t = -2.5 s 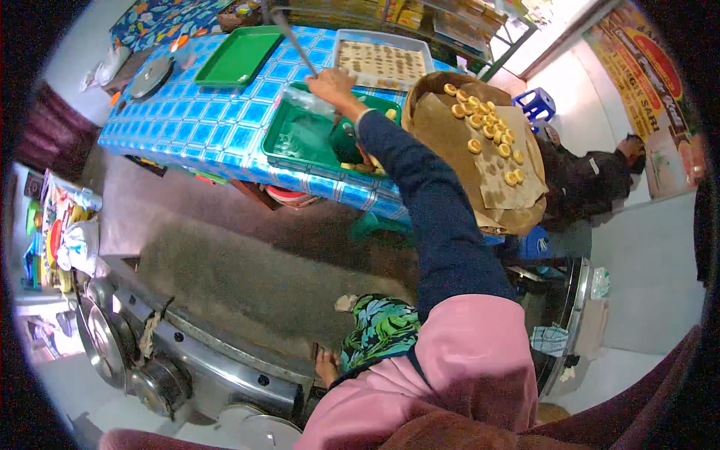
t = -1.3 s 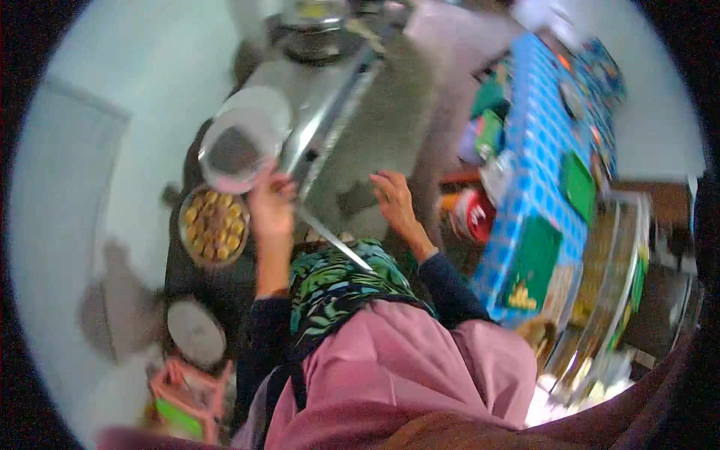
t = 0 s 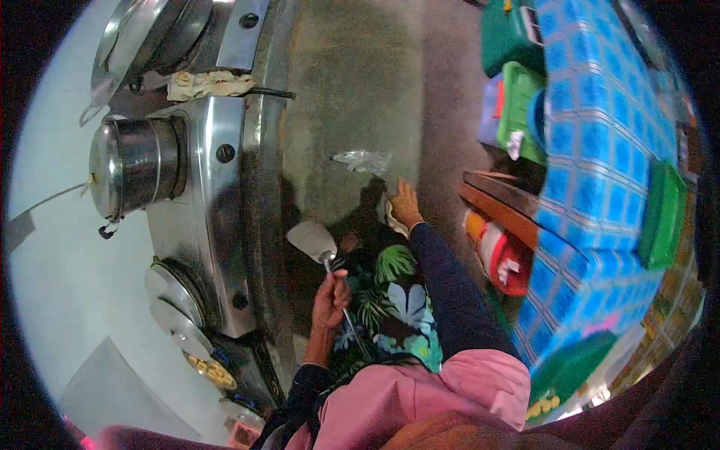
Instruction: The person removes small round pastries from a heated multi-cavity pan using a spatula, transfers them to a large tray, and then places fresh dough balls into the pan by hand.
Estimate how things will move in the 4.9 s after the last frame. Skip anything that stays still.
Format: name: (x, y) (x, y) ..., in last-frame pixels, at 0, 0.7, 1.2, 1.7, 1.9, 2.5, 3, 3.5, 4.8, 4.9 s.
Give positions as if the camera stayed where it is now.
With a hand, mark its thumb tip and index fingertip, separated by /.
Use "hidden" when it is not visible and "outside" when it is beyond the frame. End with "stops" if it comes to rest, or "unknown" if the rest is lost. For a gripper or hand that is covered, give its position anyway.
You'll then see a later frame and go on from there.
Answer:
long metal spatula: (330, 264) (321, 243) (274, 222) (220, 272) (151, 301) (166, 399) (150, 384) (159, 383) (162, 362) (161, 358)
clear plastic bag: (362, 161) (373, 133) (672, 234) (671, 203) (664, 246) stops
left hand: (327, 276)/(344, 274) (319, 252)/(335, 249) (262, 235)/(293, 219) (237, 282)/(269, 259) (173, 317)/(193, 300) (200, 393)/(200, 382) (386, 377)/(387, 372) (397, 358)/(399, 352) (396, 336)/(397, 328) (397, 336)/(399, 328)
right hand: (394, 202)/(393, 194) (382, 170)/(388, 159) (663, 253)/(664, 249) (660, 226)/(665, 222) (427, 288)/(408, 251) (164, 383)/(155, 382) (143, 376)/(142, 372) (139, 371)/(141, 369) (138, 356)/(134, 353) (144, 353)/(139, 352)

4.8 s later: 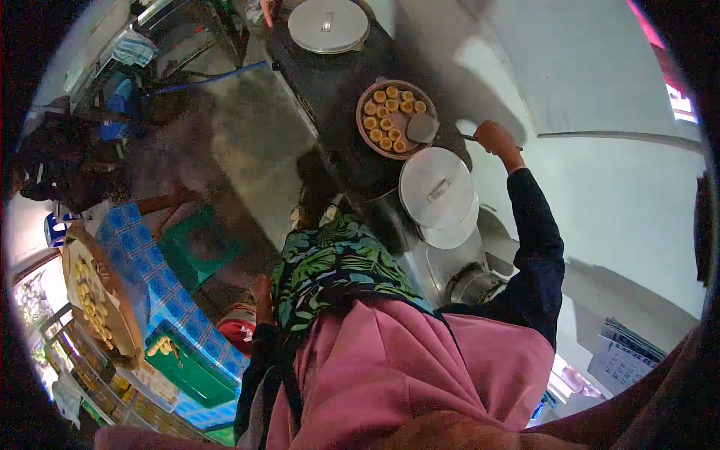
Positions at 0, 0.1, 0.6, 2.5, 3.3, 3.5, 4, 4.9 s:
long metal spatula: (450, 133) (450, 140) (426, 142) (392, 126) (92, 296) (83, 286) (80, 222) (411, 129)
batch of browned pastries: hidden hidden (388, 109) (347, 117) (98, 280) (92, 269) hidden hidden
left hand: (266, 272)/(269, 274) (265, 272)/(268, 275) (269, 278)/(268, 281) (254, 248)/(256, 243) (204, 331)/(204, 323) (209, 334)/(209, 327) (213, 307)/(216, 298) (262, 248)/(263, 241)
right hand: (483, 136)/(487, 142) (475, 141)/(480, 146) (445, 152)/(441, 150) (443, 136)/(434, 131) (82, 277)/(84, 269) (76, 269)/(74, 269) (115, 211)/(113, 210) (428, 144)/(423, 140)

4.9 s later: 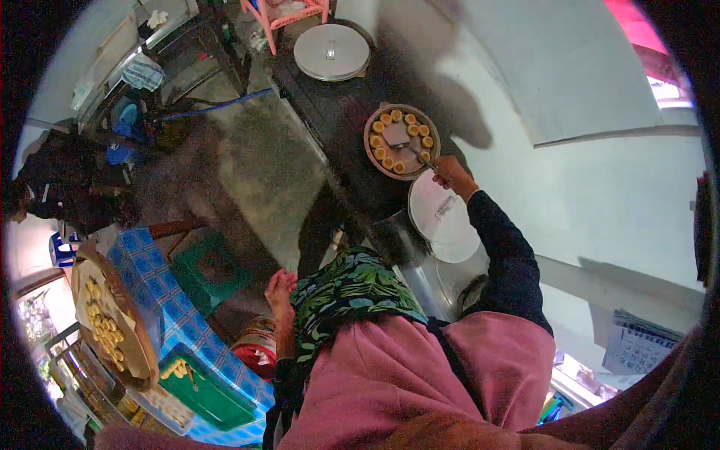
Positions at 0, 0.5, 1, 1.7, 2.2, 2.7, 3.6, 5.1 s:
long metal spatula: (417, 154) (434, 160) (422, 154) (386, 142) (120, 282) (89, 309) (391, 171) (393, 145)
batch of browned pastries: hidden (389, 138) (383, 135) (318, 148) (111, 326) (109, 341) hidden hidden
left hand: (283, 276)/(283, 270) (291, 270)/(292, 264) (291, 270)/(291, 265) (285, 278)/(286, 269) (250, 332)/(252, 327) (245, 351)/(246, 344) (275, 275)/(275, 268) (281, 269)/(283, 264)
right hand: (434, 168)/(429, 164) (462, 170)/(457, 167) (444, 164)/(439, 160) (455, 146)/(439, 140) (115, 253)/(116, 248) (72, 295)/(77, 293) (398, 190)/(396, 188) (393, 149)/(385, 151)

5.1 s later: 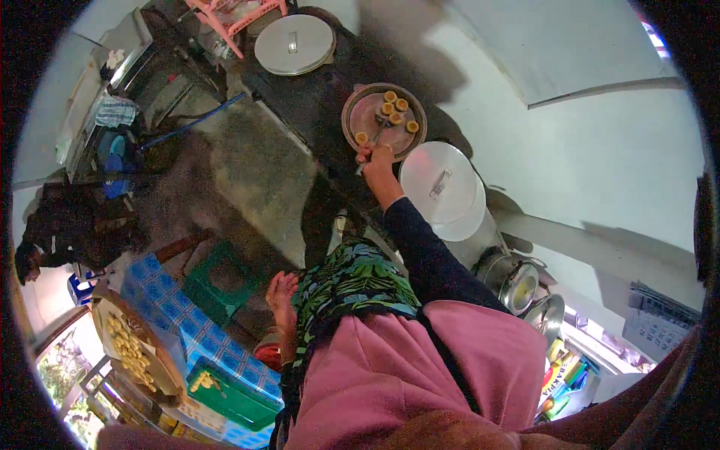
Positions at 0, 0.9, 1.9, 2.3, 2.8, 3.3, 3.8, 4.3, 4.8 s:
long metal spatula: (377, 135) (328, 188) (160, 393) (141, 343) (433, 125) (433, 112) (408, 127) (409, 109) (396, 138)
batch of browned pastries: (393, 108) (264, 183) (164, 414) hidden hidden hidden hidden hidden hidden
batch of browned pastries: hidden hidden hidden hidden (371, 146) (371, 146) (356, 133) (354, 114) (357, 119)
left hand: (281, 279)/(283, 273) (279, 299)/(281, 290) (264, 360)/(265, 355) (257, 345)/(256, 339) (279, 297)/(282, 290) (293, 284)/(293, 278) stops
right hand: (378, 139)/(368, 142) (353, 200)/(347, 197) (162, 392)/(158, 382) (167, 353)/(166, 336) (461, 139)/(460, 137) (451, 118)/(453, 117) (442, 117)/(443, 119) (434, 104)/(433, 105) (422, 151)/(418, 146)

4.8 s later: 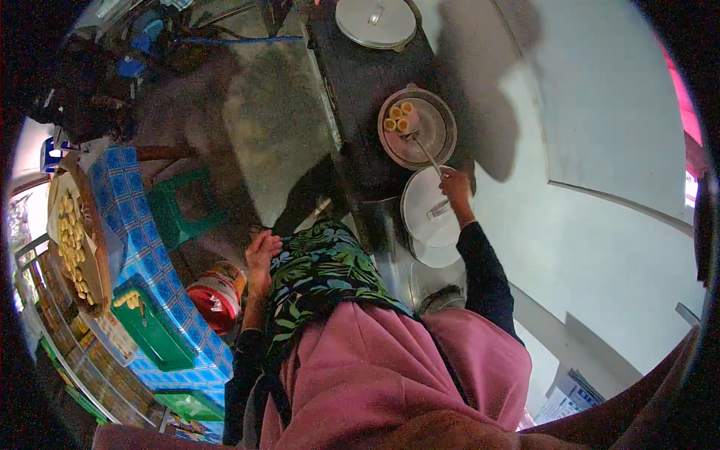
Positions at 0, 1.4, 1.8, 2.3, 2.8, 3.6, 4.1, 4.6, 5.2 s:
long metal spatula: (424, 152) (104, 222) (69, 271) (90, 325) (131, 344) (60, 281) stops
large dark green tray: (152, 324) (152, 324) (152, 324) (152, 324) (152, 324) (165, 357) (172, 372) (179, 394) (121, 362)
small wooden-handled turner: (142, 309) (142, 309) (142, 309) (142, 309) (142, 309) (142, 309) (163, 337) (137, 304) hidden
yellow dough ball: (116, 310) (116, 310) (116, 310) hidden hidden (124, 326) (126, 339) (135, 370) (77, 306)
yellow dough ball: (120, 307) (120, 307) (120, 307) hidden hidden (128, 326) (130, 339) (138, 369) (84, 317)
yellow dough ball: (132, 306) (132, 306) (132, 306) hidden hidden (142, 331) (144, 343) (150, 373) (101, 325)
batch of browned pastries: (398, 117) (80, 266) (76, 314) (76, 314) (76, 314) (76, 314) (76, 314) (76, 314) hidden
left hand: (268, 238)/(270, 232) (218, 271)/(214, 266) (198, 299)/(199, 295) (194, 290)/(197, 284) (170, 332)/(178, 316) (196, 367)/(197, 368) (207, 379)/(207, 378) (215, 403)/(217, 402) (157, 390)/(157, 387)
right hand: (440, 175)/(438, 169) (120, 182)/(122, 174) (54, 254)/(57, 252) (97, 293)/(95, 292) (152, 331)/(145, 332) (83, 279)/(78, 277) (153, 350)/(153, 344) (128, 323)/(128, 314) (68, 311)/(67, 309)

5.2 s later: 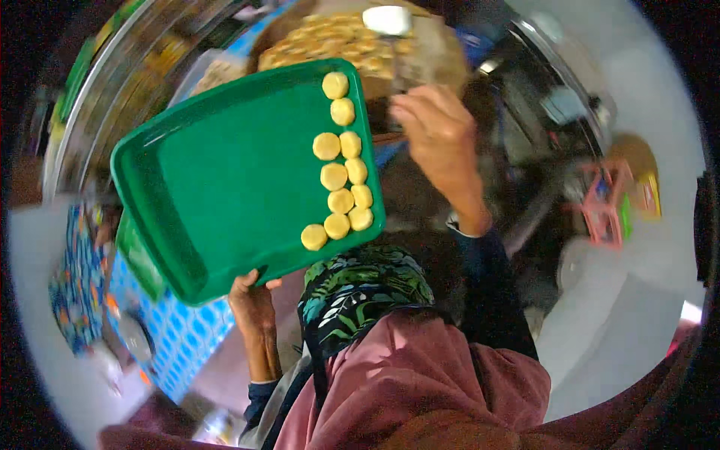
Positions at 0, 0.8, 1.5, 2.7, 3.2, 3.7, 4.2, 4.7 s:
large dark green tray: (248, 180) (380, 192) (434, 213) (433, 221) (432, 205) (438, 215) (433, 213) (436, 205)
yellow dough ball: (335, 85) (471, 262) (460, 321) hidden (443, 317) stops
yellow dough ball: (342, 111) (418, 225) (453, 286) (466, 299) (453, 305) (461, 310) stops
yellow dough ball: (326, 146) (416, 253) (435, 271) (436, 279) (438, 264) (455, 275) (478, 291) (470, 308)
left hand: (252, 272)/(251, 266) (299, 215)/(305, 210) (383, 211)/(387, 207) (387, 220)/(390, 218) (389, 202)/(387, 203) (395, 213)/(392, 213) (387, 212)/(389, 212) (394, 205)/(396, 201)
right hand: (405, 107)/(408, 103) (466, 256)/(475, 257) (458, 322)/(458, 323) (464, 304)/(469, 304) (455, 307)/(458, 309) (446, 283)/(453, 281) (472, 296)/(476, 296) (466, 308)/(469, 312)

